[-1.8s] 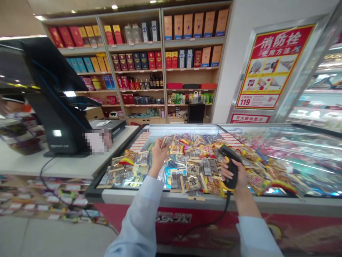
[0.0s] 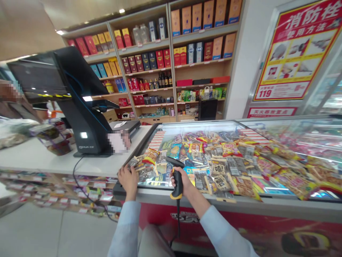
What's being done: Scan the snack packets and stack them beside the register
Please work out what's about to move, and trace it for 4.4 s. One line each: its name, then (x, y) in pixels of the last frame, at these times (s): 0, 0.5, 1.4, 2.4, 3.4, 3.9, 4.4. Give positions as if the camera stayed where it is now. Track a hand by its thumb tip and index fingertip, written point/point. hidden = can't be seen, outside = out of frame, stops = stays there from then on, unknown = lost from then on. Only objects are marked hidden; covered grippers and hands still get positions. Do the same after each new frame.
black and yellow barcode scanner: (177, 177) (197, 172) (271, 174) (269, 179) (265, 184) (265, 184) (263, 157)
tan snack packet with black lettering: (218, 168) (218, 168) (217, 166) (200, 149) (199, 147) (199, 138) (198, 127)
left hand: (131, 167)/(129, 164) (143, 163)/(137, 158) (224, 171)/(215, 161) (200, 147)/(203, 144) (197, 146)/(198, 144) unknown
right hand: (174, 167)/(173, 172) (194, 161)/(191, 165) (269, 167)/(264, 167) (268, 170)/(260, 171) (260, 172)/(253, 176) (259, 173)/(252, 178) (256, 152)/(253, 159)

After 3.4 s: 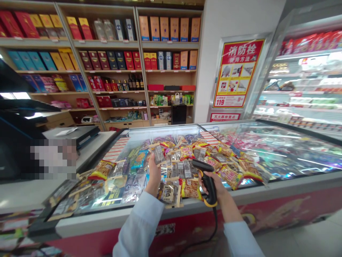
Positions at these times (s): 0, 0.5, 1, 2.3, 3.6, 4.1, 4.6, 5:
black and yellow barcode scanner: (208, 183) (207, 183) (203, 159) (152, 174) (132, 181) (183, 143) (188, 148) (188, 148)
tan snack packet with black lettering: (157, 153) (156, 144) (154, 134) (106, 154) (87, 177) (86, 186) stops
right hand: (204, 172)/(200, 176) (203, 174)/(199, 179) (197, 156)/(196, 162) (147, 166)/(146, 171) (128, 170)/(128, 174) (180, 136)/(179, 139) (187, 141)/(184, 144) (188, 141)/(185, 145)

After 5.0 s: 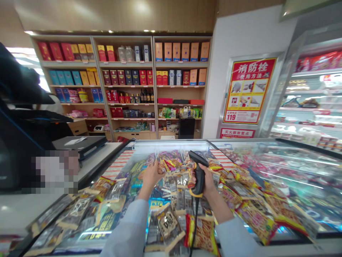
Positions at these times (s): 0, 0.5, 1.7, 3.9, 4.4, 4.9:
black and yellow barcode scanner: (199, 173) (195, 182) (164, 163) (215, 190) (215, 180) (215, 172)
red and yellow snack packet: (162, 166) (161, 161) (122, 157) (100, 190) stops
bunch of tan snack packets: (167, 226) (167, 226) (167, 226) (189, 205) (191, 176) (190, 182)
left hand: (164, 173)/(159, 166) (164, 164)/(157, 154) (130, 166)/(121, 149) (197, 228)/(202, 203) (198, 189)/(199, 173) (189, 185)/(186, 173)
right hand: (198, 164)/(195, 169) (192, 169)/(187, 173) (161, 154)/(158, 158) (210, 182)/(208, 185) unknown

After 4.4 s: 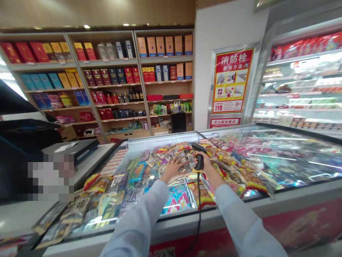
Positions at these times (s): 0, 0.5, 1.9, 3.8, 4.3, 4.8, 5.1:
black and yellow barcode scanner: (199, 163) (199, 156) (184, 166) (192, 158) (154, 169) (145, 180) (146, 178)
bunch of tan snack packets: (181, 163) (179, 168) (175, 176) (175, 176) hidden hidden hidden
small dark snack packet with tan edges: hidden (170, 167) (170, 171) (143, 154) (92, 163) (91, 180) (88, 183)
left hand: (188, 173)/(188, 161) (179, 172)/(177, 162) (166, 166)/(168, 165) (141, 156)/(141, 149) (95, 166)/(94, 159) (98, 175)/(95, 172) (94, 174)/(93, 171)

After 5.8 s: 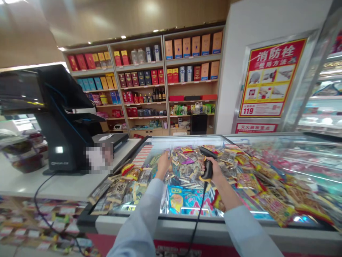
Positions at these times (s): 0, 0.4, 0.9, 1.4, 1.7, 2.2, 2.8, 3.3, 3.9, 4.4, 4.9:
black and yellow barcode scanner: (208, 164) (205, 167) (206, 165) (192, 167) (179, 174) (176, 178) (177, 178) (179, 175) (177, 176) (169, 182) (168, 184)
small silvery snack packet: (168, 153) (169, 154) (170, 156) (158, 155) (155, 156) (157, 157) (157, 156) (155, 158) (139, 152) (111, 181) (112, 182)
left hand: (171, 158)/(169, 153) (178, 162)/(173, 156) (174, 161)/(171, 156) (159, 160)/(155, 152) (156, 162)/(153, 155) (158, 163)/(153, 155) (157, 162)/(152, 154) (155, 163)/(153, 154) (141, 158)/(137, 149) (117, 179)/(112, 175) (117, 180)/(113, 176)
right hand: (205, 158)/(205, 160) (202, 161)/(202, 162) (202, 159)/(202, 161) (188, 161)/(187, 162) (175, 168)/(175, 170) (171, 172)/(170, 174) (173, 171)/(173, 173) (177, 169)/(176, 171) (173, 169)/(172, 171) (166, 176)/(164, 178) (165, 178)/(164, 180)

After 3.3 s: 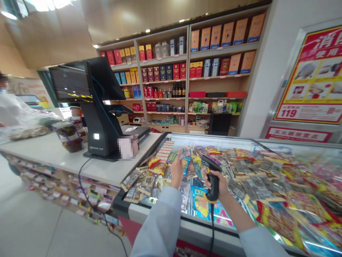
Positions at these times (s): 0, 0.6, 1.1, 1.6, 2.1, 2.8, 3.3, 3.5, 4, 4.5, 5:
black and yellow barcode scanner: (213, 178) (210, 178) (200, 184) (199, 185) (245, 181) (305, 206) (305, 207) (306, 207) (303, 195) (228, 185) (218, 194)
small silvery snack packet: (182, 155) (167, 146) (140, 171) (141, 172) (142, 175) stops
clear packet of dark snacks: hidden hidden hidden hidden hidden (234, 182) (229, 181) (228, 177) (220, 163) (194, 158) (189, 161)
left hand: (181, 160)/(179, 150) (169, 153)/(165, 143) (145, 170)/(140, 165) (145, 171)/(141, 166) (178, 158)/(172, 148) (236, 187)/(226, 170) (233, 186)/(223, 170) (231, 183)/(223, 166) (220, 170)/(213, 151) (194, 165)/(184, 150) (187, 166)/(182, 155)
right hand: (210, 171)/(209, 173) (206, 170)/(204, 172) (197, 176)/(195, 178) (195, 178)/(193, 180) (243, 173)/(238, 174) (303, 197)/(296, 197) (305, 196)/(299, 199) (304, 197)/(298, 197) (303, 186)/(294, 185) (227, 177)/(223, 179) (215, 183)/(212, 188)

